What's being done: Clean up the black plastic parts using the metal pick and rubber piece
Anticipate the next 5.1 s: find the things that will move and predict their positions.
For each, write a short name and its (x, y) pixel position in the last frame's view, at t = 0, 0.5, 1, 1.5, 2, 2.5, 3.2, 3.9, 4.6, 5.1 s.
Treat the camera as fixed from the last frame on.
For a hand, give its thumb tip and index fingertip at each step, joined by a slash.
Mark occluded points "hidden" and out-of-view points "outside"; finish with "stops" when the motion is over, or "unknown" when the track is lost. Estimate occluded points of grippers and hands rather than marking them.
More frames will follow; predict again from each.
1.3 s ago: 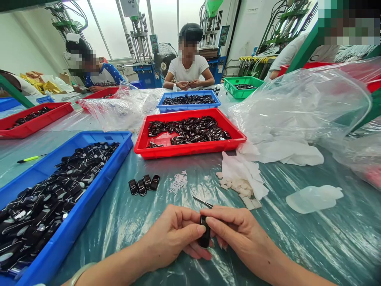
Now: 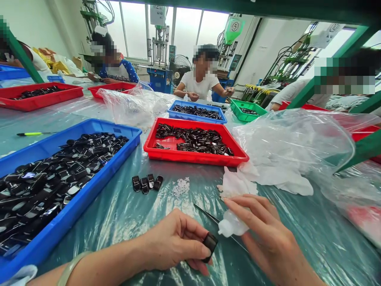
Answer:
black plastic shell part: (208, 246) (210, 250) (209, 252) (210, 254) (210, 255) (209, 255) (208, 254) (212, 255) (210, 249) (207, 245)
translucent squeeze bottle: (236, 222) (230, 227) (229, 229) (231, 234) (231, 236) (230, 234) (228, 231) (248, 226) (277, 222) (297, 219)
left hand: (220, 253)/(219, 257) (220, 258)/(220, 267) (219, 258)/(216, 267) (215, 262)/(216, 268) (215, 264)/(216, 268) (217, 260)/(214, 269) (215, 261)/(211, 270) (216, 275)/(220, 258) (216, 270)/(220, 259) (212, 262)/(214, 257)
right hand: (244, 217)/(225, 202) (244, 218)/(219, 210) (245, 218)/(220, 215) (240, 220)/(220, 218) (237, 223)/(219, 222) (240, 231)/(219, 221) (238, 227)/(216, 218) (249, 219)/(236, 205) unknown

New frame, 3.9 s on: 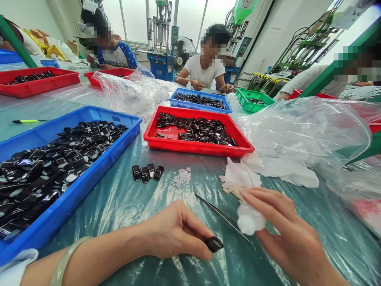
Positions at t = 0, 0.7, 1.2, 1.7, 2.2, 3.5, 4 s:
black plastic shell part: (213, 244) (212, 238) (208, 234) (204, 236) (202, 232) stops
translucent squeeze bottle: (251, 216) (281, 214) (304, 212) stops
small white rubber piece: hidden hidden hidden (227, 192) (209, 229) (207, 229) hidden
left hand: (217, 263)/(221, 247) (217, 258)/(221, 247) (212, 250)/(214, 246) (206, 249)/(216, 239) (205, 247)/(215, 249) (201, 242)/(195, 249) (202, 243)/(193, 249)

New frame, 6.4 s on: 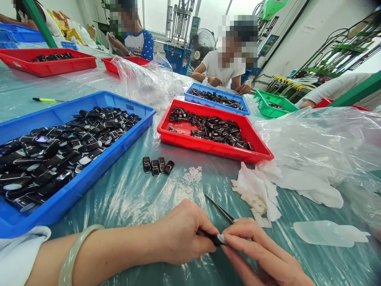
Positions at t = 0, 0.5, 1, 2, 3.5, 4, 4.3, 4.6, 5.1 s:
black plastic shell part: (214, 238) (213, 238) (214, 238) (197, 186) hidden hidden hidden hidden hidden
black plastic shell part: (147, 164) (147, 164) (147, 164) (147, 164) (147, 164) (148, 163) (179, 188) (210, 231) (211, 234)
left hand: (211, 248)/(209, 256) (212, 248)/(206, 257) (211, 247)/(208, 256) (207, 191)/(200, 192) (126, 111)/(129, 108) (148, 166)/(149, 165) (188, 177)/(183, 178) (234, 222)/(218, 220) (235, 227)/(222, 223)

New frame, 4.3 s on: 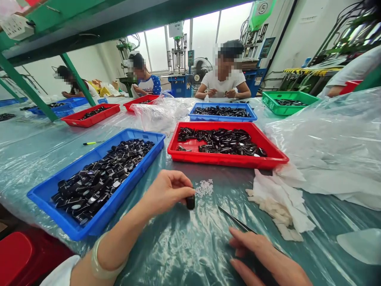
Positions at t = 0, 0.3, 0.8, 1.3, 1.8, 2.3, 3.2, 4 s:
black plastic shell part: (190, 201) (223, 240) (227, 245) (225, 239) (223, 237) (234, 253) (233, 257) (231, 253)
metal tweezers: (246, 227) (246, 227) (246, 227) (253, 233) (262, 221) (308, 228) (310, 243) (320, 273)
left hand: (194, 189)/(191, 191) (236, 226)/(225, 227) (240, 232)/(231, 231) (236, 228)/(228, 221) (235, 228)/(230, 217) (242, 261)/(238, 243) (240, 264)/(242, 253) (240, 258)/(245, 254)

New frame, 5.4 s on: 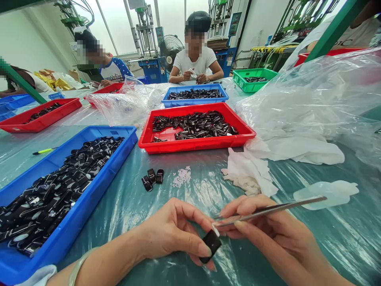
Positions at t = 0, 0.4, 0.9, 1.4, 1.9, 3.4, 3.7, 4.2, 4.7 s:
black plastic shell part: (210, 245) (210, 233) (213, 232) (213, 233) (213, 234) stops
metal tweezers: (268, 211) (261, 194) (246, 197) (242, 197) (241, 198) stops
left hand: (212, 253)/(214, 234) (216, 246)/(214, 225) (214, 255)/(217, 226) (214, 255)/(217, 226) (213, 256)/(219, 228) (216, 260)/(220, 230) (216, 260)/(221, 232) stops
right hand: (241, 216)/(236, 212) (242, 201)/(240, 199) (230, 205)/(230, 201) (226, 205)/(227, 205) (224, 205)/(224, 205) (223, 206)/(224, 208) stops

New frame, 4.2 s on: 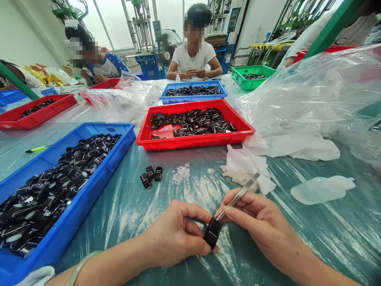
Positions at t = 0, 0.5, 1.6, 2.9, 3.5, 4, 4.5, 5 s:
black plastic shell part: (213, 233) (213, 233) (216, 242) (214, 231) (213, 234) (212, 233) (212, 230) (211, 226)
metal tweezers: (239, 195) (239, 196) (224, 208) stops
left hand: (213, 259)/(221, 230) (213, 256)/(222, 231) (222, 253)/(228, 235) (226, 249)/(226, 229) (222, 250)/(229, 234) (219, 247)/(227, 238) (216, 246)/(226, 239) (219, 240)/(220, 230)
right hand: (223, 203)/(223, 206) (223, 203)/(224, 205) (230, 235)/(216, 231) (234, 236)/(227, 237) (232, 235)/(221, 237) (226, 231)/(217, 235) (223, 234)/(217, 235) unknown

